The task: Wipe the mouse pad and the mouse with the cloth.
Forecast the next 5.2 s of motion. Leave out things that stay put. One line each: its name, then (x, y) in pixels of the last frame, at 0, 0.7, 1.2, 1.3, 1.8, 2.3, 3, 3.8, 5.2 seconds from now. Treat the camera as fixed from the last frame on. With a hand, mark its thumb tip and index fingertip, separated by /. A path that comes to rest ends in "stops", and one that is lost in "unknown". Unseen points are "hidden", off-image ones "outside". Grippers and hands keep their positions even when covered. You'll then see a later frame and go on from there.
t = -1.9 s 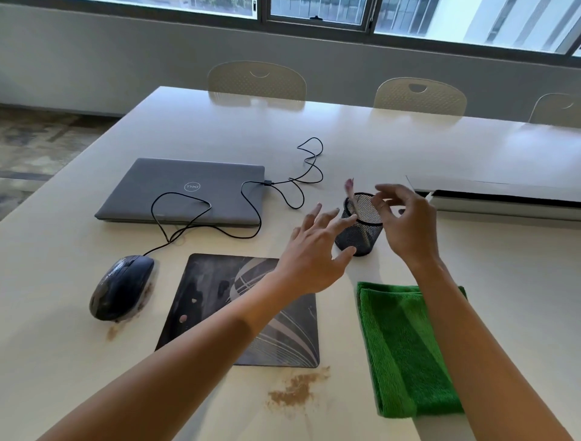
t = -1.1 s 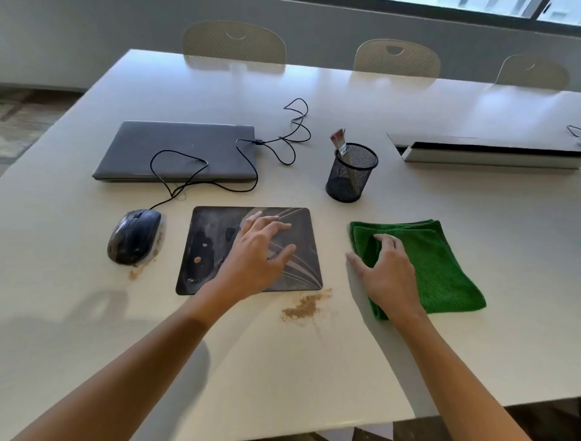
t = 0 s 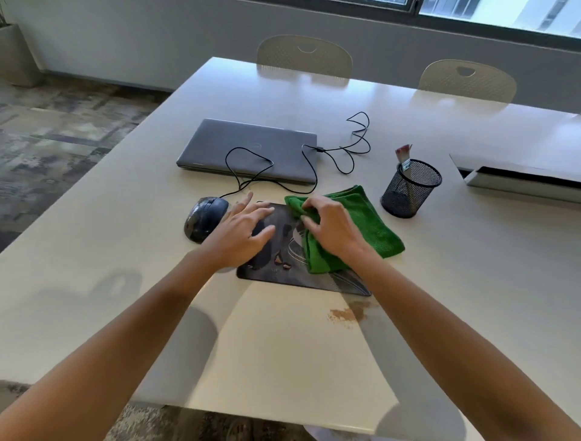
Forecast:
green cloth: (356, 227) (345, 232) (369, 206) (343, 205) (363, 227) (394, 253) (400, 256) (339, 209) (322, 221)
left hand: (276, 227)/(274, 206) (263, 220)/(273, 207) (271, 218)/(273, 206) (269, 219)/(273, 206) (268, 220)/(273, 206) (273, 219)/(274, 206) (275, 219)/(274, 206) (255, 230)/(252, 197) (259, 204)/(252, 202)
right hand: (302, 216)/(304, 205) (326, 257)/(309, 251) (382, 185)/(371, 185) (342, 193)/(331, 186) (327, 247)/(307, 242) (384, 272)/(360, 279) (401, 252)/(371, 254) (292, 205)/(273, 196) (294, 247)/(275, 236)

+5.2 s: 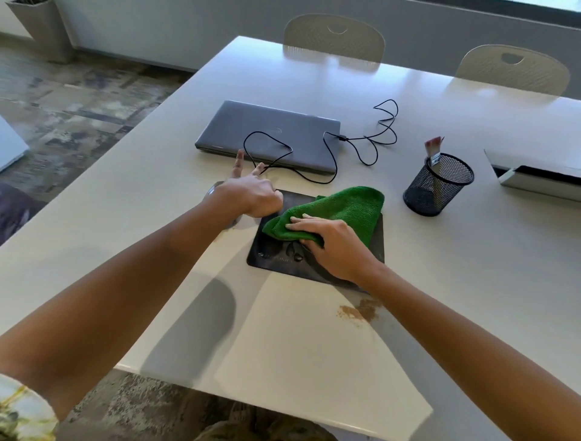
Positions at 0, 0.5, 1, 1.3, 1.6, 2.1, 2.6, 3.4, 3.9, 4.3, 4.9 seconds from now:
green cloth: (338, 213) (337, 231) (343, 218) (332, 230) (355, 198) (333, 201) (330, 223) (347, 204) (355, 244) (404, 256) (377, 262)
left hand: (274, 191)/(267, 188) (275, 192)/(270, 187) (274, 193)/(264, 189) (274, 195)/(272, 188) (272, 199)/(276, 186) (268, 204)/(276, 188) (267, 205)/(277, 188) (315, 283)/(295, 208) (316, 282)/(292, 207) (322, 277)/(298, 206) (326, 274)/(301, 203)
right hand: (307, 238)/(288, 225) (329, 254)/(307, 254) (305, 247)/(290, 238) (314, 262)/(292, 261) (327, 211)/(302, 204) (308, 230)/(289, 216) (323, 250)/(305, 253) (335, 227)/(319, 214) (375, 266)/(343, 265) (425, 246)/(395, 246) (385, 272)/(356, 265)

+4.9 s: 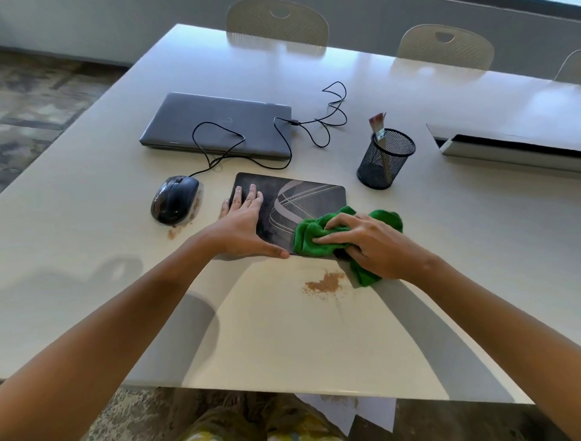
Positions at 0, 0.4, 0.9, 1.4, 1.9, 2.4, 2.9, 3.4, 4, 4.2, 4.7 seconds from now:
green cloth: (336, 236) (370, 236) (374, 247) (291, 172) (190, 179) (176, 184) (175, 185) (174, 196) (186, 191) (182, 190) (201, 182)
left hand: (289, 255)/(258, 190) (288, 256)/(259, 191) (287, 254)/(258, 189) (199, 215)/(169, 169) (174, 221)/(124, 173) (174, 218)/(106, 166) (176, 219)/(107, 166) (175, 220)/(108, 165) (174, 219)/(112, 170) (176, 216)/(107, 167) (175, 222)/(116, 167)
right hand: (344, 246)/(317, 243) (369, 224)/(347, 217) (366, 234)/(343, 236) (277, 156)/(257, 148) (184, 165)/(160, 162) (179, 174)/(152, 179) (175, 169)/(150, 171) (167, 185)/(154, 192) (186, 171)/(162, 177) (185, 180)/(157, 184) (207, 168)/(176, 173)

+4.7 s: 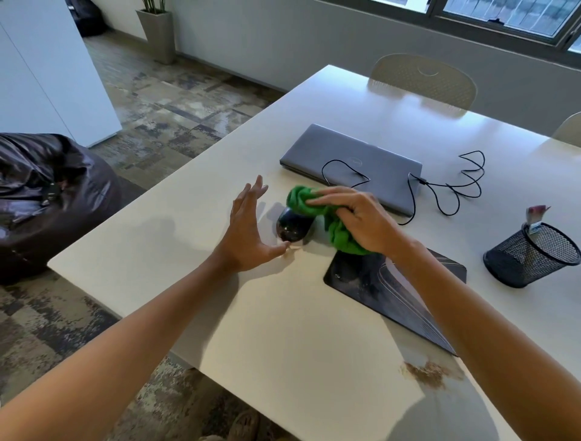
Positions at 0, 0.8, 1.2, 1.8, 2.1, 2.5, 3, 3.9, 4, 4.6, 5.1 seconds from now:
green cloth: (330, 218) (334, 218) (309, 231) (332, 213) (332, 215) (323, 234) (323, 226) (316, 249) (317, 249) (310, 228) (305, 230)
left hand: (295, 246)/(268, 183) (270, 229)/(261, 187) (264, 221)/(261, 186) (264, 214)/(260, 185) (290, 247)/(271, 192) (294, 245)/(268, 186) (295, 244)/(267, 184) (277, 236)/(264, 182) (270, 227)/(260, 182) (263, 209)/(257, 180) (262, 210)/(257, 180)
right hand: (341, 208)/(313, 203) (348, 209)/(323, 200) (302, 232)/(279, 212) (340, 194)/(315, 180) (340, 195)/(323, 186) (323, 215)/(303, 205) (327, 202)/(309, 194) (311, 248)/(290, 236) (315, 248)/(292, 239) (282, 240)/(284, 203) (283, 239)/(271, 222)

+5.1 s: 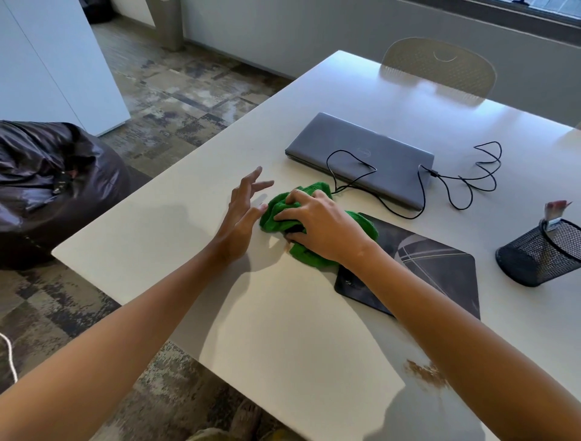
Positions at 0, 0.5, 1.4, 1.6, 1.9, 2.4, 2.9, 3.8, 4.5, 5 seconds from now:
green cloth: (309, 223) (340, 196) (312, 226) (333, 217) (344, 157) (274, 168) (251, 149) (285, 191) (281, 198) (279, 204)
black wired mouse: (290, 228) (290, 228) (290, 228) (290, 228) (290, 228) (290, 228) (290, 228) (306, 211) (304, 218) (306, 223)
left hand: (265, 201)/(260, 170) (280, 214)/(268, 178) (295, 234)/(270, 174) (294, 235)/(268, 176) (285, 178)/(267, 157) (257, 151)/(255, 140) (254, 180)/(256, 152) (270, 219)/(306, 205) (283, 237)/(298, 218) (280, 231)/(284, 226)
right hand: (286, 232)/(274, 214) (330, 178)/(323, 166) (308, 212)/(292, 208) (324, 186)/(311, 178) (345, 136)/(341, 128) (303, 135)/(288, 140) (316, 203)/(324, 177) (320, 212)/(335, 184) (313, 221)/(323, 180) (311, 219)/(320, 182)

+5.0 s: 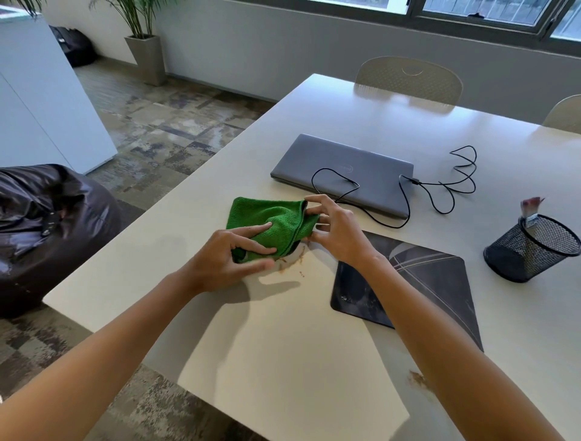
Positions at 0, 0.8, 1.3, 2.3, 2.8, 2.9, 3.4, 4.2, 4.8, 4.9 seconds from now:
green cloth: (268, 227) (272, 230) (242, 232) (260, 223) (246, 234) (236, 236) (226, 238) (273, 227) (285, 254) (282, 262)
black wired mouse: (292, 247) (289, 238) (286, 232) (291, 227) (286, 231) (288, 227) (284, 226) (334, 196) (337, 207) (334, 213)
left hand: (271, 255)/(275, 249) (288, 259)/(275, 215) (257, 230)/(258, 223) (284, 224)/(295, 215) (255, 241)/(270, 225) (244, 242)/(258, 230) (251, 249)/(243, 213) (298, 228)/(300, 211) (305, 258)/(318, 239) (301, 266)/(313, 245)
right hand: (301, 238)/(306, 202) (302, 237)/(304, 204) (305, 236)/(309, 200) (276, 248)/(312, 204) (278, 249)/(307, 201) (279, 250)/(305, 203) (266, 230)/(302, 203) (337, 189)/(346, 185) (334, 195)/(347, 190) (331, 200)/(345, 194)

